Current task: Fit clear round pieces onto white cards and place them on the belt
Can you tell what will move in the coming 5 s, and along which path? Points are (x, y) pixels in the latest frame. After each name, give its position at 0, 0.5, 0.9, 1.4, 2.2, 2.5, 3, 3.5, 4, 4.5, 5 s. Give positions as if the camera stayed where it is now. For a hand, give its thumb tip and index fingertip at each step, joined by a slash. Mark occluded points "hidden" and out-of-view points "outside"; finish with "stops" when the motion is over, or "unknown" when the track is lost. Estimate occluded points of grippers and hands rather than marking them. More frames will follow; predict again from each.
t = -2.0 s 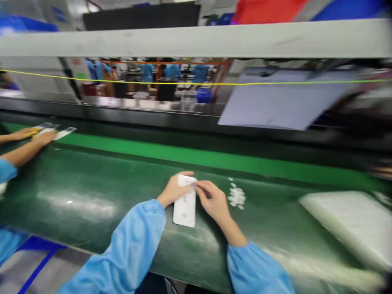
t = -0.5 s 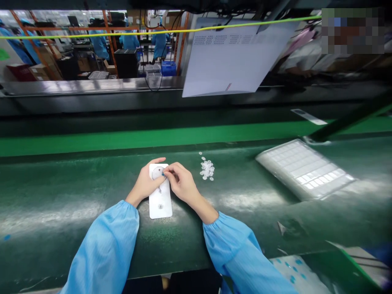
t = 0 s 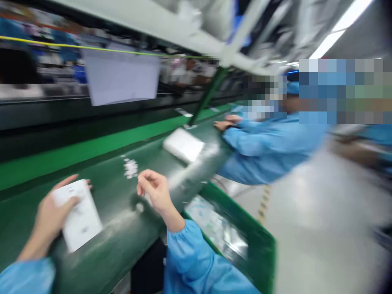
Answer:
white card with gray circle: (78, 215) (81, 213) (83, 211) (78, 206) (85, 213) (90, 218) (91, 231) (90, 233) (91, 229) (92, 232) (95, 222)
clear round piece: hidden hidden hidden hidden (137, 174) (134, 182) (90, 192) (88, 196) (92, 191) (94, 194) (93, 202)
right hand: (143, 177)/(141, 181) (220, 212)/(217, 215) (197, 183)/(195, 182) (215, 207)/(209, 204) (139, 176)/(138, 178) (132, 184)/(134, 187) (89, 192)/(94, 194) (90, 196)/(90, 197) (88, 194)/(95, 197) (90, 196)/(98, 199) (92, 202)/(102, 206)

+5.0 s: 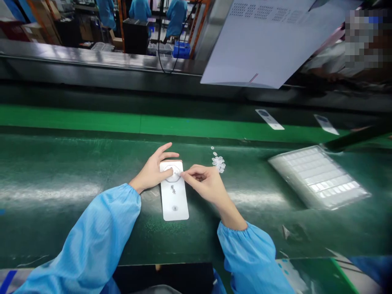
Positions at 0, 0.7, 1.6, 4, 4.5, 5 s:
white card with gray circle: (174, 191) (172, 189) (172, 183) hidden hidden (124, 103)
white card with gray circle: (269, 119) (269, 119) (269, 119) hidden hidden (162, 168)
left hand: (174, 172)/(172, 144) (176, 171)/(170, 142) (180, 166)/(172, 145) unknown
right hand: (181, 174)/(183, 180) (178, 174)/(180, 180) (179, 168)/(180, 173) unknown

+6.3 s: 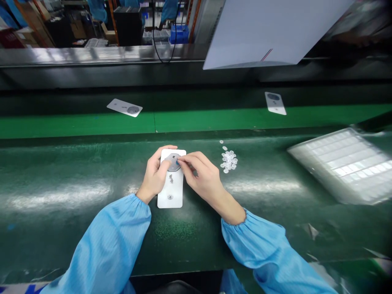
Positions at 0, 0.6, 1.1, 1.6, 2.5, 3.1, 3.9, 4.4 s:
clear round piece: hidden hidden hidden hidden (189, 170) (191, 169) (192, 229) (198, 209)
left hand: (172, 162)/(176, 151) (168, 157)/(172, 147) (167, 155)/(169, 144) (165, 155)/(168, 144) (191, 173)/(193, 167) (188, 171)/(197, 166) (181, 161)/(188, 157) (184, 164)/(188, 158)
right hand: (183, 162)/(177, 162) (204, 155)/(202, 159) unknown

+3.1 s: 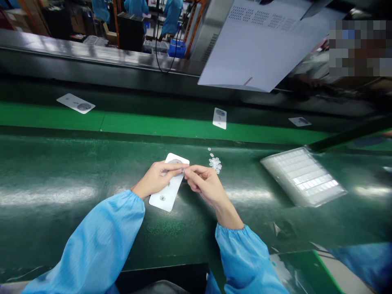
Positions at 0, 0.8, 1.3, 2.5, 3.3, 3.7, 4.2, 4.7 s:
white card with gray circle: (169, 182) (168, 179) (168, 181) (175, 178) (175, 179) (174, 179) (175, 180) (179, 182)
clear round piece: (184, 170) (181, 225) (188, 207) (188, 173) (183, 171) stops
left hand: (182, 171)/(190, 167) (175, 163)/(181, 159) (178, 165)/(182, 160) (187, 176)/(187, 171) (181, 177)/(184, 155) (182, 179)/(176, 144) (181, 178)/(172, 142) (186, 170)/(171, 146)
right hand: (185, 171)/(185, 177) (187, 237)/(181, 230) (188, 204)/(187, 212) (189, 173)/(188, 178) (185, 174)/(184, 176) (185, 173)/(184, 176) (183, 173)/(183, 176) (190, 168)/(187, 174)

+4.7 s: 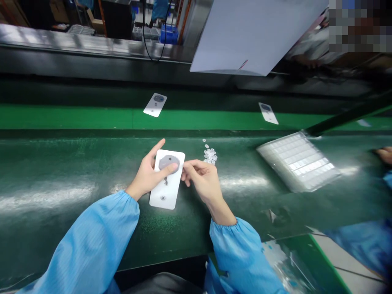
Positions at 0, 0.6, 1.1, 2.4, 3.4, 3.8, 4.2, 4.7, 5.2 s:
white card with gray circle: (167, 180) (148, 148) (137, 95) stops
white card with gray circle: (155, 105) (155, 105) (155, 105) (144, 189) (152, 188) (155, 189) (154, 188) (157, 189) (161, 188)
left hand: (178, 165)/(163, 140) (145, 140)/(138, 134) (139, 144)/(142, 135) (146, 159)/(148, 152) (155, 164)/(153, 167) (150, 164)/(156, 166) (147, 165)/(151, 168) (150, 164)/(156, 161) (153, 162)/(158, 160)
right hand: (182, 163)/(180, 168) (159, 155)/(163, 168) (146, 153)/(155, 164) (145, 181)/(149, 185) (162, 168)/(153, 163) (161, 167)/(155, 165) (163, 165)/(158, 169) (239, 175)/(229, 174) (308, 262)/(300, 259)

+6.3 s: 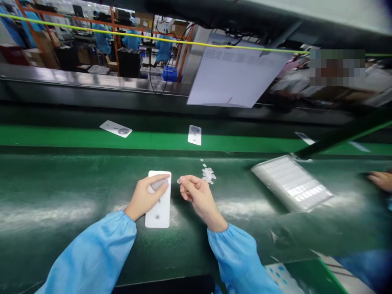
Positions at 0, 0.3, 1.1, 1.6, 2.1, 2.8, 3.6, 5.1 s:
white card with gray circle: (159, 199) (159, 201) (157, 202) (158, 201) (159, 204) (160, 203) (164, 200) (164, 148)
clear round piece: (179, 180) (171, 186) (175, 183) (171, 187) (169, 187) (167, 187) (168, 185) hidden
left hand: (166, 185)/(169, 176) (171, 190)/(172, 184) (167, 188)/(170, 181) (171, 188)/(172, 184) (173, 192)/(173, 180) (170, 194)/(170, 174) (171, 186)/(157, 164) (133, 159)/(127, 152)
right hand: (181, 178)/(179, 185) (173, 182)/(172, 191) (176, 184)/(176, 188) (172, 185)/(172, 192) (169, 188)/(169, 192) (167, 187)/(167, 194) (171, 186)/(170, 187) (165, 151)/(164, 160)

